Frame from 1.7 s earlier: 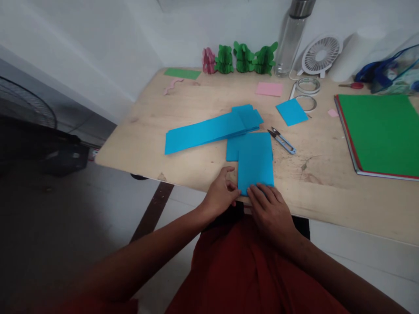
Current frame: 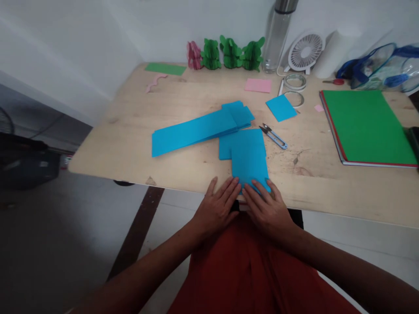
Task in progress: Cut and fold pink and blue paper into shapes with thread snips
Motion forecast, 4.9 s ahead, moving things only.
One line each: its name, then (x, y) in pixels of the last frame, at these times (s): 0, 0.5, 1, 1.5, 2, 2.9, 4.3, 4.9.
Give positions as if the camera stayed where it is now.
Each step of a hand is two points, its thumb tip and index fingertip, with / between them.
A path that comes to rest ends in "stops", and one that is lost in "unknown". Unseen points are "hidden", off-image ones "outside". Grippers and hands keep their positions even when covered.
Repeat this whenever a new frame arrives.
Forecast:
folded blue paper: (250, 169) (251, 170) (241, 187) (238, 160) (237, 163) (237, 164) (239, 167) (236, 168)
light blue thread snips: (274, 136) (274, 136) (274, 136) (274, 136) (273, 137) (292, 164) (275, 183) (275, 182)
left hand: (238, 211)/(242, 188) (236, 208)/(243, 190) (232, 212)/(244, 210) (225, 147)/(230, 138) (239, 180)/(248, 167) (241, 169)/(244, 167) (246, 176)/(248, 174) (252, 172)/(260, 156)
right hand: (250, 208)/(241, 195) (275, 209)/(271, 191) (264, 207)/(253, 202) (262, 169)/(263, 156) (274, 145)/(274, 137) (296, 163)/(293, 172) (280, 190)/(277, 191) (278, 183)/(276, 188)

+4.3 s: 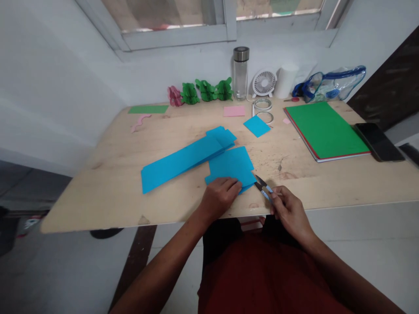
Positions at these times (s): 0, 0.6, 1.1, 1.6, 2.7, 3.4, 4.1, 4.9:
folded blue paper: (231, 183) (230, 185) (234, 192) (235, 199) stops
light blue thread snips: (266, 190) (265, 189) (269, 199) (271, 214) (271, 215) (271, 209) (266, 199) (265, 190)
left hand: (239, 190)/(241, 188) (244, 185)/(248, 169) (247, 193)/(251, 175) (252, 211)/(254, 192) (256, 212)/(252, 188) (258, 221)/(254, 191) (256, 220)/(256, 193) (256, 222)/(257, 194)
right hand: (272, 195)/(270, 197) (268, 189)/(268, 195) (261, 195)/(262, 200) (263, 215)/(264, 229) (265, 216)/(267, 231) (263, 208)/(268, 227) (261, 201)/(264, 219) (263, 188)/(267, 204)

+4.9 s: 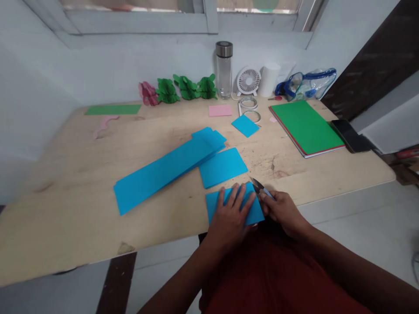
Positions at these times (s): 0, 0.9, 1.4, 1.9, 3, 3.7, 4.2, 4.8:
folded blue paper: (234, 206) (225, 172) (266, 202) (259, 216) (240, 190) stops
light blue thread snips: (264, 191) (277, 161) (280, 162) stops
left hand: (257, 224)/(255, 196) (221, 191)/(225, 165) (254, 208)/(264, 201) (240, 224)/(246, 215) (233, 212)/(237, 209) (235, 209)/(236, 192) (247, 212)/(241, 191) (246, 211)/(241, 191)
right hand: (261, 189)/(267, 204) (281, 165)/(280, 158) (273, 200)/(262, 185) (276, 208)/(259, 205) (263, 198)/(257, 198) (254, 185)/(255, 189) (253, 184)/(249, 170) (252, 183)/(247, 170)

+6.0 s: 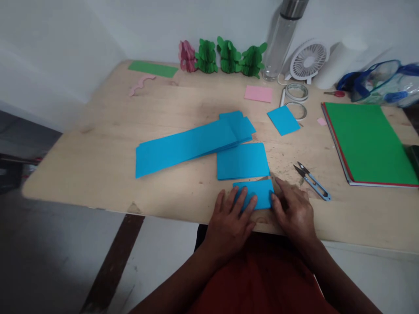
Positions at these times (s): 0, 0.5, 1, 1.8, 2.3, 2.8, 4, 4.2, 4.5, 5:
right hand: (275, 196)/(274, 179) (264, 212)/(261, 190) (265, 214)/(262, 190) (263, 233)/(262, 203) (267, 230)/(267, 198) (269, 206)/(272, 180) (264, 227)/(262, 200) (265, 227)/(263, 201) (276, 222)/(277, 196) (269, 226)/(268, 199)

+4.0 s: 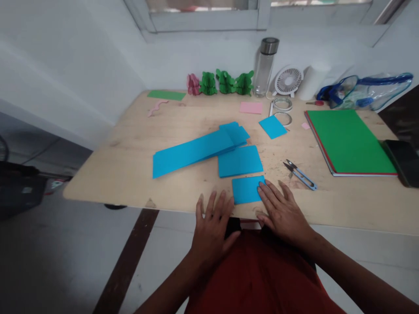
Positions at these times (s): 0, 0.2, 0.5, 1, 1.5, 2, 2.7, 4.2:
left hand: (242, 231)/(237, 201) (247, 230)/(246, 203) (246, 228)/(246, 202) (259, 229)/(258, 202) (260, 225)/(259, 199) (269, 209)/(268, 181) (273, 229)/(267, 196) (255, 211)/(251, 187)
right hand: (259, 214)/(256, 191) (261, 215)/(257, 191) (270, 210)/(268, 186) (264, 213)/(261, 190) (262, 201)/(262, 179) (263, 211)/(263, 188) (267, 222)/(266, 200) (261, 200)/(260, 176)

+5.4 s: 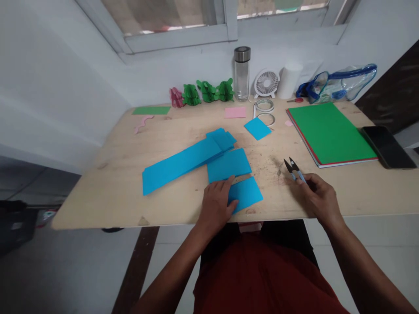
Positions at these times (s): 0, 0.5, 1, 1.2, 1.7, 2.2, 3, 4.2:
folded blue paper: (244, 194) (252, 189) (257, 190) (265, 189) (271, 188) (274, 188) (275, 188) (272, 199)
light blue thread snips: (297, 174) (293, 182) (292, 195) (299, 198) (301, 219) (304, 212) (300, 205) (298, 225)
left hand: (234, 200)/(235, 179) (245, 192)/(240, 180) (252, 203)/(263, 195) (262, 200)/(267, 192) (270, 198)/(271, 189) (272, 196)/(274, 191) (286, 209)/(287, 184) (272, 219)/(277, 210)
right hand: (297, 180)/(296, 181) (293, 188)/(289, 191) (295, 203)/(292, 209) (302, 207)/(298, 215) (304, 228)/(301, 235) (305, 215)/(302, 222) (302, 208)/(298, 212) (301, 230)/(296, 237)

